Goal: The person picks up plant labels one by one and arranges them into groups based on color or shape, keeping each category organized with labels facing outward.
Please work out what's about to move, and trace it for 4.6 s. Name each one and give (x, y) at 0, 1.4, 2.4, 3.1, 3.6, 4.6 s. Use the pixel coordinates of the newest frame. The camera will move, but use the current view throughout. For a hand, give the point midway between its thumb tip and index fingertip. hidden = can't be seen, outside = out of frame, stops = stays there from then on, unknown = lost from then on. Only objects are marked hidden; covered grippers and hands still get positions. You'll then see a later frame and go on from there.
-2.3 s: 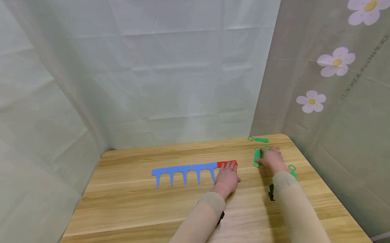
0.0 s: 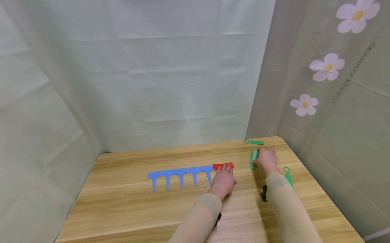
green plant label with ring: (254, 159) (240, 171) stops
right hand: (249, 158) (233, 162) (230, 163) (230, 163) (230, 164) (247, 156)

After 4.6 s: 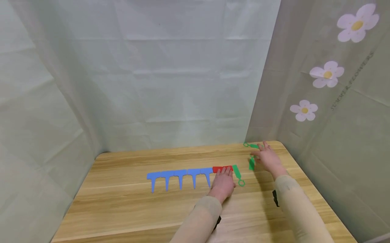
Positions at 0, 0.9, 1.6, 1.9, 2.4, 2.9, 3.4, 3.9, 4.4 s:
right hand: (247, 159) (247, 170) (249, 169) (249, 169) (247, 169) stops

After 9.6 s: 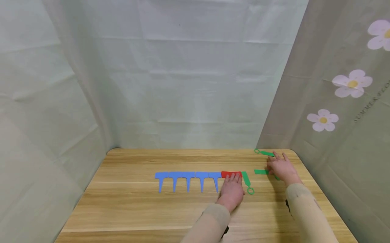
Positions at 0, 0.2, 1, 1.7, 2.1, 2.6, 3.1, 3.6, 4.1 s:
green plant label with ring: (263, 172) (263, 171) (255, 164) stops
right hand: (264, 175) (264, 174) (248, 162) (247, 163) stops

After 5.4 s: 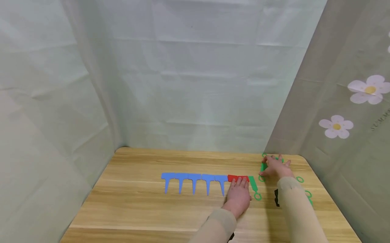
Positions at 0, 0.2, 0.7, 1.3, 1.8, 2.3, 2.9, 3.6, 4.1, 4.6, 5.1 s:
right hand: (256, 169) (256, 170) (256, 169) (256, 169) (255, 171) (255, 173) (259, 179) (260, 184) (258, 180) (256, 182) (260, 175)

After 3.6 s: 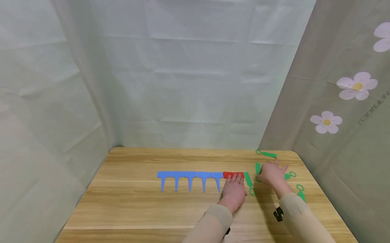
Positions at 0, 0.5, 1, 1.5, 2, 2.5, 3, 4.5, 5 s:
right hand: (255, 179) (253, 176) (251, 178) (255, 171) (250, 167) (249, 166) (247, 169) (247, 171) (255, 171)

